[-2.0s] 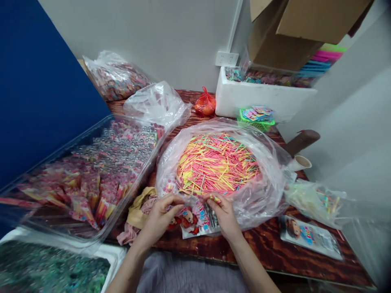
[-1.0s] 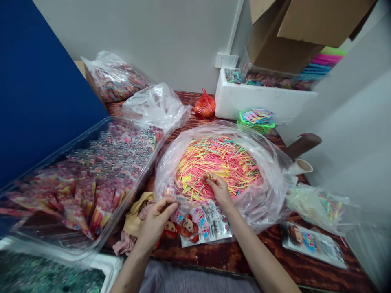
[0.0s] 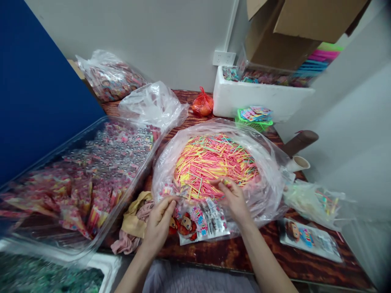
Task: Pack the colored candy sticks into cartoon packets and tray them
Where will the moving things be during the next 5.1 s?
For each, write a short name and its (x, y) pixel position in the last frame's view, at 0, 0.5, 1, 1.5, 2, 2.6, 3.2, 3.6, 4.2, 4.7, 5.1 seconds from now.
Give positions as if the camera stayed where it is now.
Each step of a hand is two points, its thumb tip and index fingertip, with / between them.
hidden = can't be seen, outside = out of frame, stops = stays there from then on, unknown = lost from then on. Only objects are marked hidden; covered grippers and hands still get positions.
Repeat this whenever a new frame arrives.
cartoon candy packet: (172, 216) (173, 218) (174, 220) (173, 217) (176, 216) (185, 224) (179, 226) (168, 229) (159, 210) (160, 212) (158, 216)
bunch of colored candy sticks: (220, 181) (206, 204) (208, 204) (206, 201) (206, 201) (202, 180) (188, 205) (176, 212) (163, 198) (162, 200) (160, 204)
left hand: (176, 204)/(182, 199) (195, 220)/(205, 216) (171, 201)/(174, 198) (171, 200)/(174, 196) (175, 201)/(177, 199) (186, 207)/(191, 207) (183, 211)/(187, 209) (175, 211)/(179, 207) (159, 202)/(159, 201) (157, 198)/(155, 191) (155, 195)/(155, 195)
right hand: (218, 183)/(212, 183) (202, 209)/(193, 207) (201, 204)/(197, 206) (197, 202)/(192, 203) (198, 203)/(193, 204) (205, 174)/(202, 174) (194, 198)/(191, 189) (175, 215)/(170, 204) (197, 164)/(192, 163) (198, 183)/(203, 182) (195, 192)/(196, 185)

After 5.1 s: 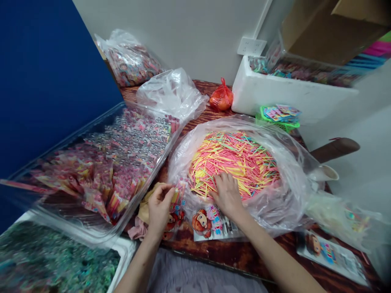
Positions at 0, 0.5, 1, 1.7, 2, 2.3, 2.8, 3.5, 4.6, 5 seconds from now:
cartoon candy packet: (176, 210) (177, 212) (177, 208) (179, 203) (178, 201) (180, 202) (170, 204) stops
bunch of colored candy sticks: hidden hidden hidden hidden hidden (228, 165) (236, 159) (236, 167) (249, 176) (239, 179)
left hand: (173, 188)/(173, 188) (176, 190)/(180, 186) (173, 185)/(170, 175) (178, 191)/(182, 186) (177, 192)/(180, 188) (182, 192)/(185, 188) (199, 188)/(203, 185) (221, 165)/(225, 165) (222, 166)/(218, 157) (224, 170)/(234, 178)
right hand: (211, 189)/(213, 182) (188, 190)/(184, 186) (211, 185)/(212, 182) (215, 187)/(214, 183) (217, 186)/(215, 183) (226, 169)/(223, 171) (232, 164)/(233, 168) (231, 170)/(231, 172) (246, 170)/(244, 171) (235, 179)/(234, 179)

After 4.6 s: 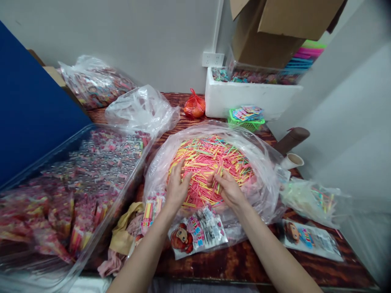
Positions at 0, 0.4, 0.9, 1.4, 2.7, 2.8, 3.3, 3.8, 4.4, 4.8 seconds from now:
cartoon candy packet: (195, 234) (195, 234) hidden hidden (189, 232) (188, 232) (184, 239) (180, 240) (158, 224) (158, 225)
bunch of colored candy sticks: (218, 179) (208, 185) (207, 204) (213, 221) (221, 214) (221, 214) (186, 208) (172, 235) (152, 213) (153, 212)
left hand: (193, 174)/(189, 166) (194, 178)/(205, 184) (206, 213)/(203, 189) (203, 221)/(201, 212) (180, 222)/(180, 226) (178, 226)/(179, 229) (176, 229)/(180, 227) (168, 230)/(171, 224) (143, 210)/(142, 208) (145, 207)/(145, 206)
right hand: (213, 174)/(214, 176) (204, 186)/(203, 186) (204, 206)/(197, 204) (207, 220)/(199, 221) (213, 214)/(209, 213) (212, 211)/(209, 210) (192, 196)/(188, 198) (173, 223)/(169, 220) (212, 193)/(210, 190) (210, 192)/(209, 189)

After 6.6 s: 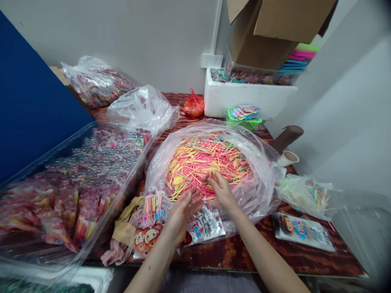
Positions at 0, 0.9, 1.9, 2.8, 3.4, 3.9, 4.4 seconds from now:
cartoon candy packet: (201, 226) (201, 226) (201, 226) (201, 226) (201, 226) (197, 224) (183, 227)
bunch of colored candy sticks: (212, 175) (207, 188) (240, 132) (242, 198) (226, 203) (225, 206) (217, 201)
large clear bag of candy sticks: (210, 171) (210, 171) (203, 176) (208, 172) stops
left hand: (192, 191)/(196, 188) (210, 193)/(204, 172) (183, 144)/(182, 141) (204, 231)/(205, 210) (197, 218)/(198, 225) (191, 209)/(196, 201) (180, 208)/(180, 204)
right hand: (208, 177)/(207, 178) (206, 190)/(203, 189) (238, 134)/(237, 136) (237, 195)/(232, 199) (217, 204)/(214, 202) (217, 205)/(213, 205) (211, 202)/(206, 199)

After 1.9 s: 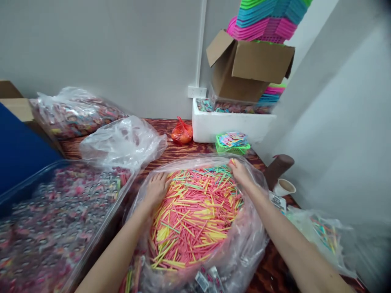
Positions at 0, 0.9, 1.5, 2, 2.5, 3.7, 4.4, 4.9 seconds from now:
bunch of colored candy sticks: (232, 162) (248, 257) (229, 281) (229, 287) (216, 275) (214, 284) (212, 287) (209, 281)
left hand: (170, 180)/(170, 175) outside/(202, 289) outside outside/(188, 277) outside/(164, 288) outside outside outside
right hand: (230, 164)/(230, 167) (241, 255)/(236, 259) (217, 288)/(213, 281) (218, 290)/(212, 292) (209, 280)/(202, 274) (203, 289)/(197, 290) (200, 292)/outside (198, 286)/(194, 284)

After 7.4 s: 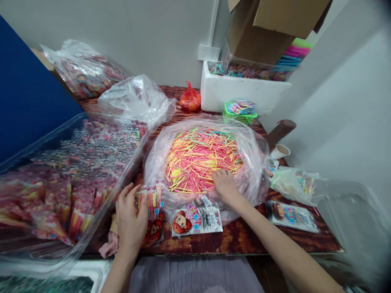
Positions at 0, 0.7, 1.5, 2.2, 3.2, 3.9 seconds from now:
cartoon candy packet: (194, 217) (194, 217) (194, 217) (194, 217) (188, 216) (179, 219)
bunch of colored candy sticks: hidden (218, 172) (220, 174) (233, 202) stops
left hand: (146, 195)/(141, 186) (204, 177)/(201, 164) (224, 182)/(225, 167) (197, 204)/(198, 204) (188, 194)/(187, 199) (182, 198)/(180, 200)
right hand: (216, 181)/(214, 179) (214, 175)/(216, 180) (219, 181)/(214, 181) (227, 201)/(224, 204) stops

